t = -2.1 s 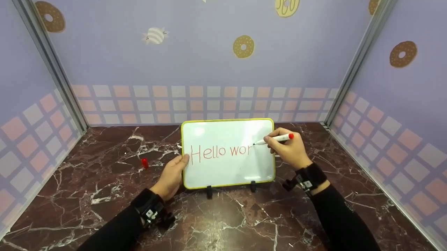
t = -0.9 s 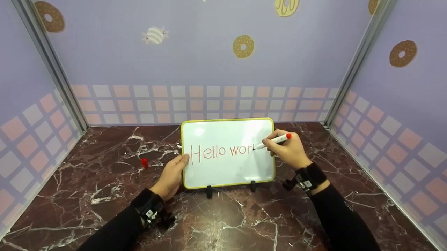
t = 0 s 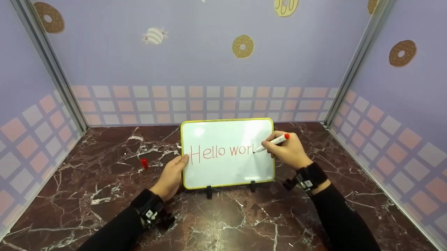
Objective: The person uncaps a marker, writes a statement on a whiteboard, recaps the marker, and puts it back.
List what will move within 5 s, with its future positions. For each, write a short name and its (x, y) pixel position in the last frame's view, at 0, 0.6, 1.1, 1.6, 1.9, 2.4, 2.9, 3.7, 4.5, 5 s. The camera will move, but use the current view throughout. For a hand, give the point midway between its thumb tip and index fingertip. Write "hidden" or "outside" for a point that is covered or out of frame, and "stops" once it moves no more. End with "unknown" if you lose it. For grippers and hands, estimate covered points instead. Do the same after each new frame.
white marker with red end: (274, 142) (279, 140) (284, 136) (281, 137) (281, 136) (281, 136) (280, 137) (278, 140) stops
right hand: (262, 142) (268, 139) (271, 134) (269, 135) (269, 135) (268, 134) (268, 135) (267, 140) stops

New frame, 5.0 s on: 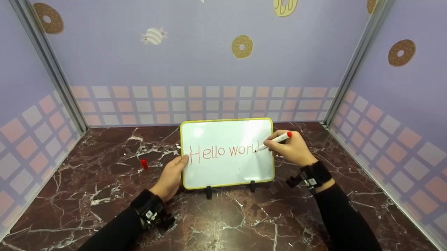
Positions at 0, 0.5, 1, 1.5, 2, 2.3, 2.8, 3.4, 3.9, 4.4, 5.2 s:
white marker with red end: (275, 142) (277, 139) (279, 138) (279, 140) (280, 140) (282, 139) (285, 135) stops
right hand: (264, 141) (265, 138) (267, 138) (267, 140) (269, 139) (270, 139) (274, 133) (274, 132) (275, 131) (275, 132) (274, 136)

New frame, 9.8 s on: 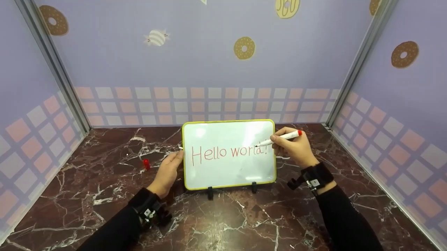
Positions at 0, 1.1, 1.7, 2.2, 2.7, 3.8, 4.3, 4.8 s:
white marker with red end: (281, 139) (265, 146) (258, 150) (248, 161) (242, 166) (237, 172) (242, 166) (242, 165)
red marker cap: (147, 165) hidden hidden (146, 162) (146, 161) (194, 165) (204, 172) (209, 175)
left hand: (185, 150) (156, 146) (146, 149) (150, 156) (151, 159) (196, 163) (205, 171) (209, 175)
right hand: (270, 136) (254, 145) (247, 150) (237, 160) (232, 167) (227, 173) (232, 166) (233, 165)

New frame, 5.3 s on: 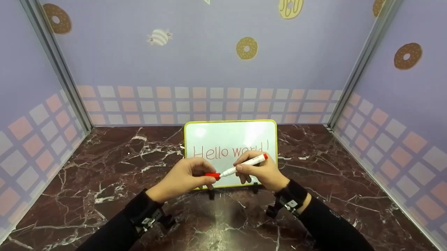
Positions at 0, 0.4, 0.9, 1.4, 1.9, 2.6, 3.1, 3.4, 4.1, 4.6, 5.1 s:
white marker with red end: (244, 166) (241, 166) (240, 167) (233, 168) (224, 171) (224, 172) (225, 173) (224, 174) (228, 168) (245, 148) (265, 134)
red marker cap: (213, 176) (214, 172) (213, 171) (206, 165) (206, 164) (206, 165) (206, 168) (207, 167) (213, 158) (233, 137) (256, 120)
left hand: (213, 175) (215, 172) (215, 171) (208, 162) (205, 159) (203, 160) (204, 161) (205, 161) (201, 153) (186, 143) (180, 139)
right hand: (234, 165) (232, 165) (229, 167) (225, 164) (219, 168) (218, 170) (218, 170) (217, 171) (227, 167) (244, 149) (263, 133)

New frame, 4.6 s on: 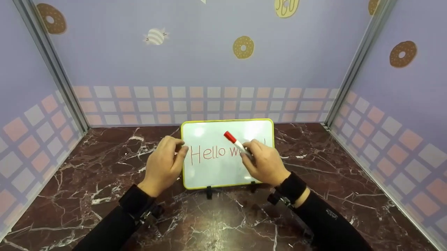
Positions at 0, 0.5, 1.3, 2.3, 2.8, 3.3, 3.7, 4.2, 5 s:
white marker with red end: (242, 147) (262, 133) (284, 126) (288, 133) (287, 140) (287, 147) (287, 151) (287, 155) (287, 157)
red marker cap: (230, 137) (252, 120) (276, 111) (280, 120) (280, 129) (280, 138) (279, 142) (279, 147) (280, 148)
left hand: (183, 143) (176, 139) (170, 138) (162, 140) (162, 145) (161, 150) (162, 156) (162, 163) (161, 166)
right hand: (241, 148) (260, 132) (280, 124) (285, 132) (285, 138) (285, 147) (284, 151) (285, 156) (284, 158)

